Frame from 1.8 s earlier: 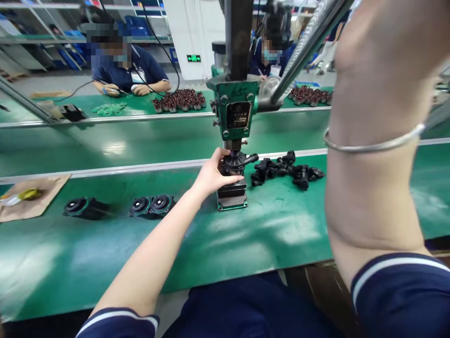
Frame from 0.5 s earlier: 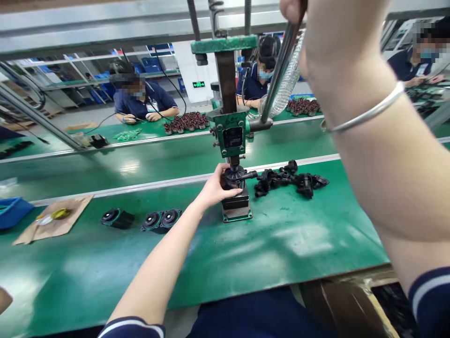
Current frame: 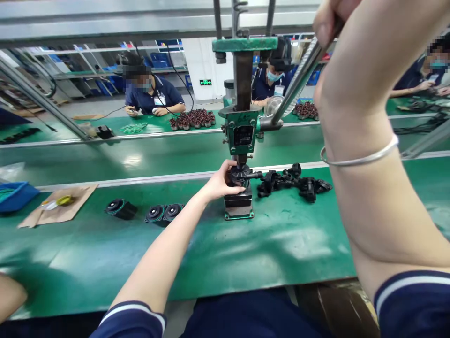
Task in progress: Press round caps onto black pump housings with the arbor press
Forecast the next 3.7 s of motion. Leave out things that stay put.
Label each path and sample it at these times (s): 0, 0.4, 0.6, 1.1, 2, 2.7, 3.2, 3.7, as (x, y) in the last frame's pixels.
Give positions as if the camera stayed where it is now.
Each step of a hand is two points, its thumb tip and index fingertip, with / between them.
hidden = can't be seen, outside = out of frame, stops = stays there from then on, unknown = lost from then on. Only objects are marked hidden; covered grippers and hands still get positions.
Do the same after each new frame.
black pump housing with cap: (239, 178) (254, 212) (272, 250) (376, 203) (425, 183) stops
black pump housing with green seal: (173, 213) (173, 213) (173, 213) (179, 211) (248, 234) (249, 235) (243, 236) (242, 237)
round black cap with spout: hidden hidden hidden hidden (306, 228) (278, 226) (247, 228) (247, 230)
left hand: (245, 189)/(239, 168) (254, 232)/(245, 203) (270, 271)/(265, 236) (181, 213)/(183, 200) (253, 242)/(247, 217) (254, 248)/(246, 223) stops

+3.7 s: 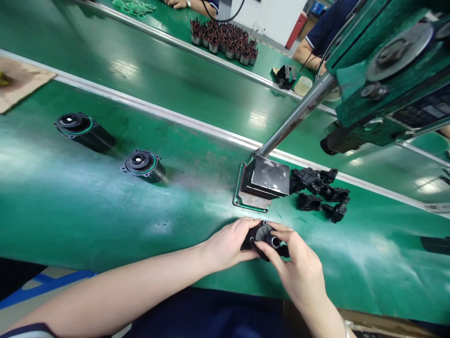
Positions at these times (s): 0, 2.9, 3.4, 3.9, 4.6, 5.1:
black pump housing with green seal: (252, 239) (272, 169) (274, 166) (270, 175) (329, 235) (432, 248)
black pump housing with green seal: (144, 166) (144, 166) (144, 166) (144, 166) (144, 166) (241, 224)
round black cap with spout: (266, 239) (279, 158) (284, 156) (280, 165) (342, 235) outside
round black cap with spout: hidden (334, 213) (334, 213) (334, 213) (334, 213) (337, 203)
left hand: (261, 257)/(262, 222) (295, 189)/(296, 151) (302, 192)/(303, 156) (297, 208)/(300, 167) (177, 189)/(178, 152) (237, 228)/(247, 200)

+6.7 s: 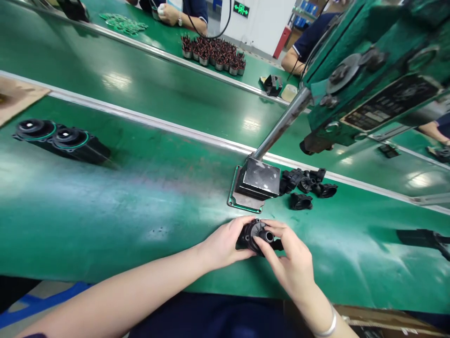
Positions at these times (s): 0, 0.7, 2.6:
black pump housing with green seal: (247, 237) (247, 237) (283, 170)
round black cap with spout: (262, 237) (261, 237) (279, 160)
left hand: (255, 255)/(256, 220) (255, 254)/(257, 220) (287, 187)/(284, 151)

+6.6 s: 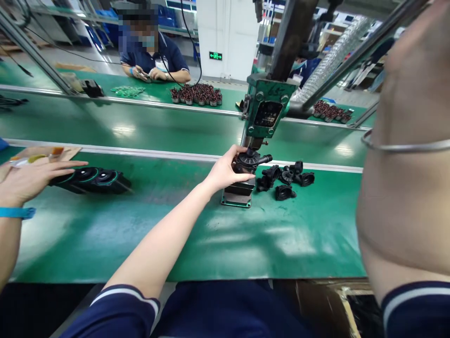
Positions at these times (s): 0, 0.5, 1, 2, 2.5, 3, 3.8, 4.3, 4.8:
black pump housing with green seal: (243, 168) (245, 168) (244, 221) (249, 233) (266, 229) (376, 208) (386, 205) stops
black pump housing with green seal: (111, 181) (111, 181) (111, 181) (111, 181) (111, 181) (144, 182) (238, 220) (232, 217) (224, 218)
round black cap with spout: (247, 160) (251, 160) (252, 220) (250, 233) (269, 230) (386, 205) (396, 200) (396, 200) hidden
round black cap with spout: (284, 192) (284, 192) (284, 192) (284, 192) (284, 192) (284, 192) (265, 221) (262, 216) (242, 222)
left hand: (252, 177)/(247, 152) (253, 177)/(248, 152) (252, 231)/(250, 206) (252, 242)/(244, 229) (251, 254)/(246, 218) (149, 183)/(152, 174) (243, 241)/(238, 208) stops

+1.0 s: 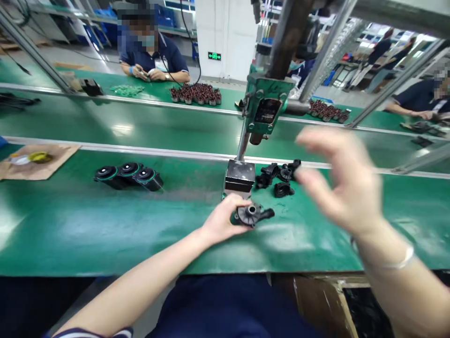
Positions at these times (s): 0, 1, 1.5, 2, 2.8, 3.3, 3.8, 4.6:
black pump housing with green seal: (243, 217) (248, 229) (264, 225) (370, 204) (380, 201) (380, 201) (380, 201) hidden
black pump housing with green seal: (148, 178) (148, 178) (148, 178) (147, 179) (238, 220) (237, 219) (232, 221) (232, 221)
round black cap with spout: (251, 214) (249, 227) (267, 224) (378, 200) (388, 195) (388, 195) hidden hidden
round black cap with spout: (283, 190) (283, 190) (283, 190) (283, 190) (264, 216) (260, 211) (241, 216) (242, 217)
left hand: (251, 225)/(250, 200) (251, 236)/(244, 223) (250, 247)/(246, 213) (151, 179)/(154, 170) (243, 234)/(237, 203) (241, 233)/(239, 206) stops

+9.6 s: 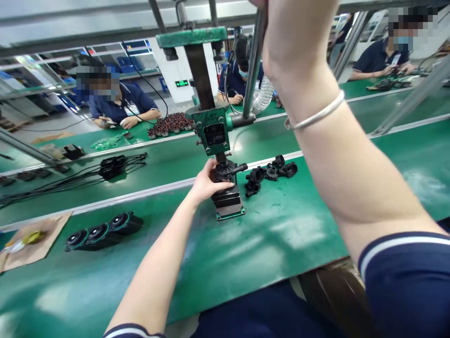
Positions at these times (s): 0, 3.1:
black pump housing with green seal: (223, 178) (356, 175)
black pump housing with green seal: (125, 223) (140, 225)
left hand: (234, 185)/(223, 166) (149, 226)/(148, 211)

